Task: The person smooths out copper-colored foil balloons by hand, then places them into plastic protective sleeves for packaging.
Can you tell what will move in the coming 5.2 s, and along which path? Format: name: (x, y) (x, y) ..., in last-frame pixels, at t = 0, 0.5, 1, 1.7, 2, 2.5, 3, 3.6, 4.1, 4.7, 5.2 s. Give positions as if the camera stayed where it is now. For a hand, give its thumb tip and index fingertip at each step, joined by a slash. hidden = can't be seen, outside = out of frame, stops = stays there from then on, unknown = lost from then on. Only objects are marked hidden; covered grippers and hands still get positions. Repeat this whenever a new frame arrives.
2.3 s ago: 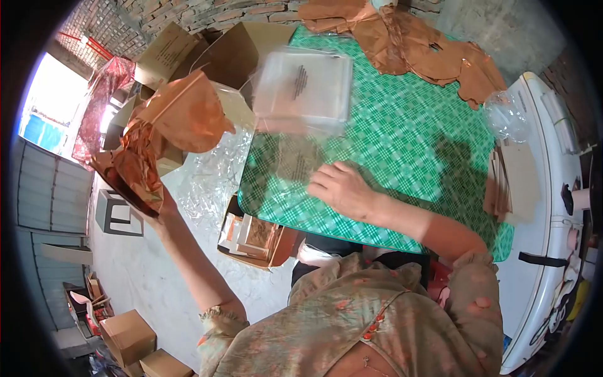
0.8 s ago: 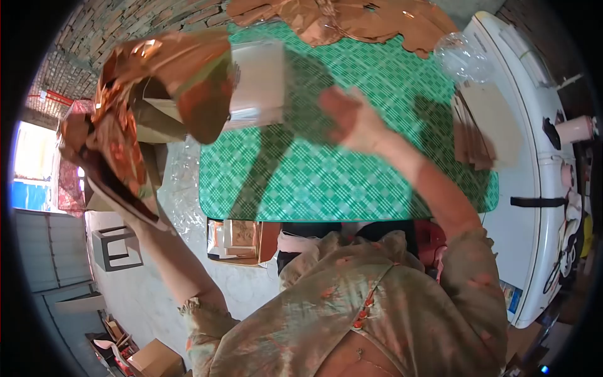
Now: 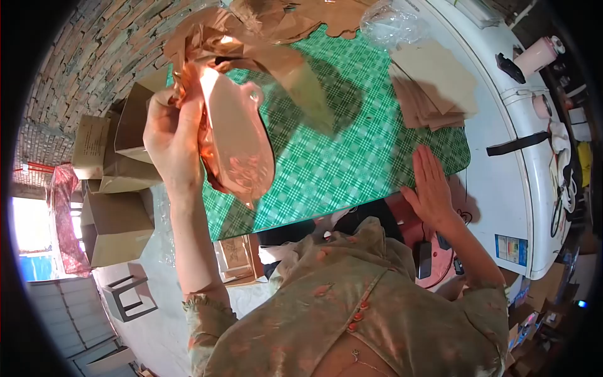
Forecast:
copper foil balloon: (231, 90) (259, 93) (292, 138) (286, 142) (281, 139) (276, 142) (269, 135) (273, 148) (268, 154) (257, 149) (252, 144)
left hand: (187, 99)/(184, 92) (225, 102)/(217, 97) (277, 173)/(274, 156) (257, 123)/(240, 105) (217, 120)/(221, 101) (195, 115)/(187, 105) (194, 103)/(195, 82) (239, 169)/(227, 144) (245, 179)/(235, 157) (239, 185)/(234, 163) (234, 183)/(231, 162)
right hand: (404, 186)/(418, 153) (397, 200)/(400, 196) (385, 208)/(386, 200) (319, 162)/(308, 129) (333, 150)/(314, 125) (317, 150)/(299, 118) (311, 163)/(294, 128) (310, 152)/(290, 118) (293, 180)/(276, 149) (275, 183)/(258, 153) (259, 187)/(245, 156)

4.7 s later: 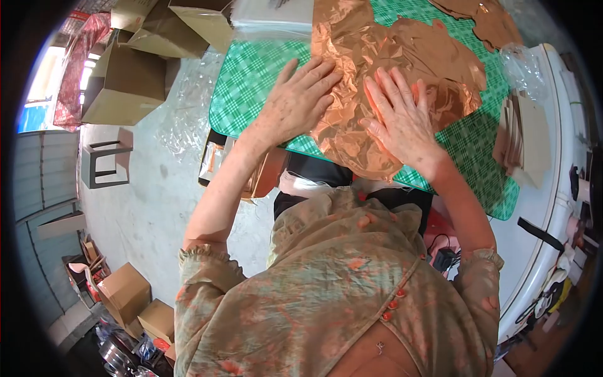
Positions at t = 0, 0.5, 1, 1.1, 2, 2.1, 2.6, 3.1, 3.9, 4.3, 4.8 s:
copper foil balloon: (375, 75) (374, 67) (379, 64) (379, 66) (389, 76) (389, 73) (391, 73) (392, 70) (402, 79) stops
left hand: (331, 97)/(339, 72) (329, 91)/(337, 68) (334, 114)/(344, 82) (322, 115)/(329, 82) (348, 140)/(351, 96) (346, 141)/(350, 97) (347, 141)/(348, 96) (349, 140)/(352, 95) (392, 93)/(404, 62) stops
right hand: (367, 120)/(370, 79) (347, 113)/(353, 73) (345, 113)/(354, 74) (345, 113)/(353, 73) (428, 102)/(432, 81) (431, 90)/(434, 68) (448, 68)/(449, 58) (439, 90)/(436, 66) (397, 141)/(403, 118) (459, 107)/(476, 102) (473, 86)/(482, 77)

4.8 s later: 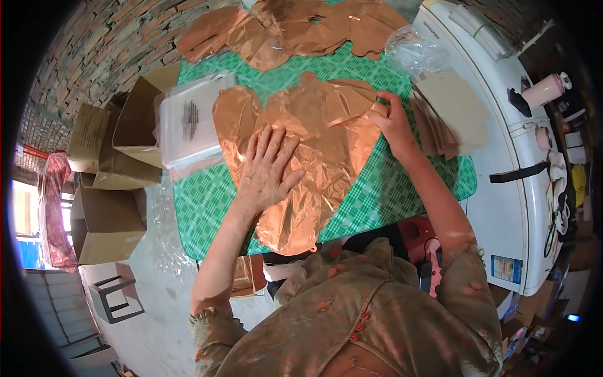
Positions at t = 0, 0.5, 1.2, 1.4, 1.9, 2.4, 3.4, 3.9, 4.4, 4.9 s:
copper foil balloon: (303, 151) (303, 150) (291, 156) (288, 158) (290, 160) (292, 158) (298, 158) (301, 153) (292, 158) (284, 176)
left hand: (301, 170)/(295, 139) (301, 170)/(295, 138) (226, 169)/(208, 152) (222, 171)/(216, 161) (237, 162)/(235, 171) (240, 159)/(238, 165) (231, 157)/(226, 162) (229, 161)/(220, 169) (223, 164)/(218, 163) (250, 148)/(246, 138)
right hand: (369, 112)/(375, 95) (374, 99)/(379, 83) (377, 116)/(392, 101) (366, 144)/(371, 127) (341, 166)/(340, 155) (346, 164)/(343, 149) (376, 116)/(375, 124) (369, 79)/(369, 78) (328, 86)/(327, 81) (238, 137)/(242, 125)

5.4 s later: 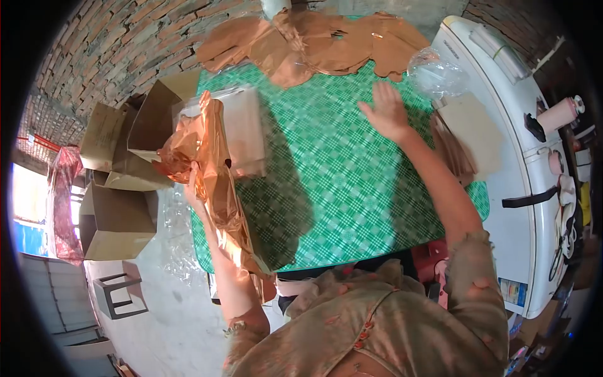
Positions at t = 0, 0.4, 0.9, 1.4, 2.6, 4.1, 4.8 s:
copper foil balloon: (212, 179) (210, 182) (208, 178) (229, 175) (320, 196) (337, 180) (328, 183)
left hand: (195, 169)/(195, 160) (197, 168)/(198, 160) (201, 181)/(203, 174) (204, 173)/(203, 167) (305, 141)/(303, 133) (331, 163)/(321, 128) (277, 170)/(275, 159)
right hand: (360, 104)/(375, 82) (318, 229)/(295, 202) (296, 141)/(300, 111) (390, 125)/(411, 108) (338, 186)/(348, 133) (369, 136)/(374, 132) (398, 133)/(401, 131)

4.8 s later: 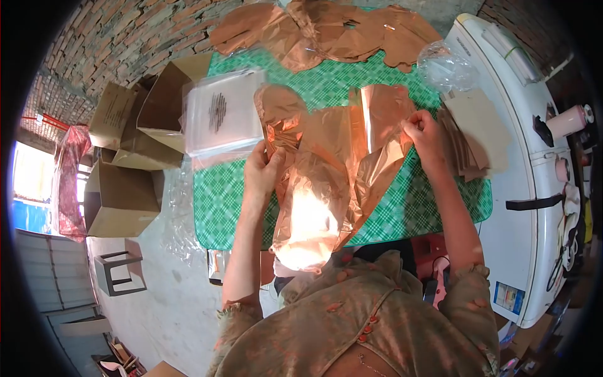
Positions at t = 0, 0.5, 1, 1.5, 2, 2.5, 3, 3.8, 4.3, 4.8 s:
copper foil balloon: (330, 165) (317, 152) (321, 153) (315, 162) (317, 161) (316, 162) (318, 157) (314, 160) (312, 150) (312, 146)
left hand: (280, 149)/(279, 139) (256, 144)/(251, 130) (255, 139)/(237, 117) (262, 165)/(242, 143) (277, 179)/(276, 161) (279, 175)/(280, 167) (278, 176)/(280, 168) (278, 178)/(279, 169) (277, 204)/(272, 186) (306, 237)/(308, 225)
right hand: (403, 121)/(407, 120) (407, 98)/(408, 88) (396, 104)/(399, 93) (357, 240)/(351, 215) (344, 231)/(340, 204) (335, 251)/(319, 214) (326, 244)/(316, 206) (331, 229)/(325, 221) (325, 228)/(318, 218) (336, 166)/(332, 139)

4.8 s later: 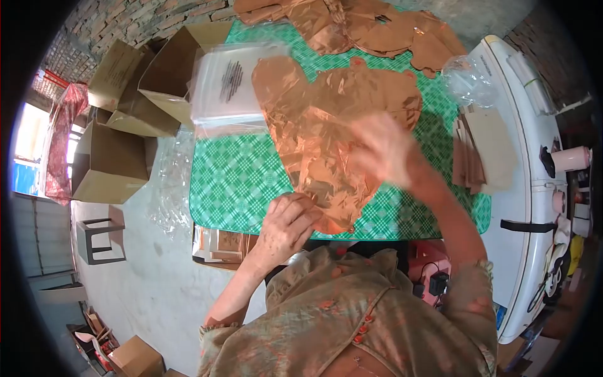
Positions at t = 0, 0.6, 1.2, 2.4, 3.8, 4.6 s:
left hand: (313, 226)/(318, 214) (312, 217)/(316, 209) (295, 215)/(301, 198) (300, 213)/(295, 203) (353, 187)/(351, 146) (347, 179)/(336, 136)
right hand: (357, 156)/(357, 128) (374, 71)/(377, 67) (371, 70)/(378, 64) (363, 77)/(368, 61) (379, 88)/(382, 65) (386, 123)/(379, 108)

